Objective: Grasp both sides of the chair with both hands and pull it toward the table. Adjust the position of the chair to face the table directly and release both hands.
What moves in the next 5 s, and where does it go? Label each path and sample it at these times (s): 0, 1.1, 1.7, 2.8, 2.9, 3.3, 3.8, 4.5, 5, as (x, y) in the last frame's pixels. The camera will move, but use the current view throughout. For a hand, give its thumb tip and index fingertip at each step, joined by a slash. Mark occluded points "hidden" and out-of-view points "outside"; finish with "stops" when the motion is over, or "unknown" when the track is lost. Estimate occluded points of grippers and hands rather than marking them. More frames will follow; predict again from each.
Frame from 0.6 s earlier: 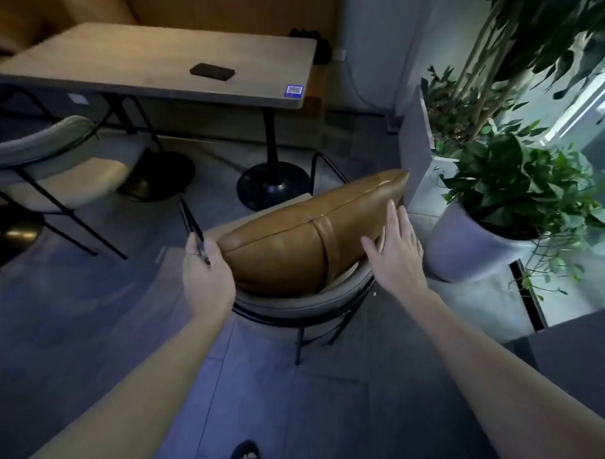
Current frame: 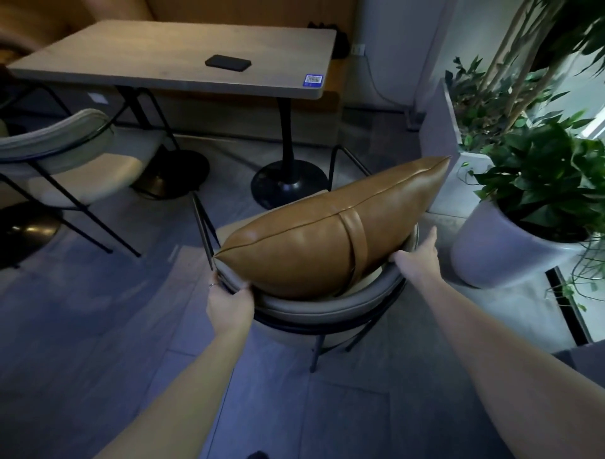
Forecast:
grey chair with black frame and brown leather cushion: (320, 306) (277, 313) (219, 324) (201, 314) (196, 306) (188, 266) (198, 253) (207, 247) (215, 222)
left hand: (247, 281)/(217, 266) (213, 277)/(189, 247) (157, 263)/(151, 248) (150, 280)/(147, 266) (146, 273)/(142, 259) (142, 239)/(142, 229) (156, 227)/(150, 215) (161, 225)/(161, 223) (169, 199)/(170, 199)
right hand: (391, 257)/(437, 229) (346, 289)/(367, 277) (282, 312)/(335, 299) (261, 301)/(295, 298) (255, 294)/(290, 290) (238, 257)/(280, 258) (258, 237)/(295, 247) (261, 242)/(286, 244) (261, 221)/(285, 224)

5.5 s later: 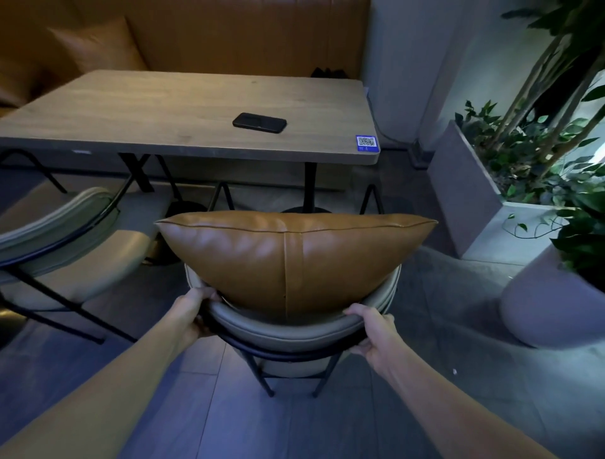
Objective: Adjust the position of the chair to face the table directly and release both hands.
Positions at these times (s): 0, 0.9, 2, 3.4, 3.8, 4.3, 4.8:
grey chair with black frame and brown leather cushion: (288, 331) (271, 279) (271, 274) (268, 273) (270, 273) (270, 271) (264, 263)
left hand: (218, 298)/(217, 299) (212, 250)/(213, 246) (216, 246)/(210, 246) (242, 276)/(229, 250) (246, 274)/(232, 250) (243, 268)/(227, 249) (241, 203)/(231, 150)
right hand: (340, 312)/(366, 312) (315, 268)/(339, 274) (317, 266)/(341, 270) (298, 267)/(333, 259) (294, 274)/(328, 262) (306, 276)/(330, 255) (308, 206)/(316, 158)

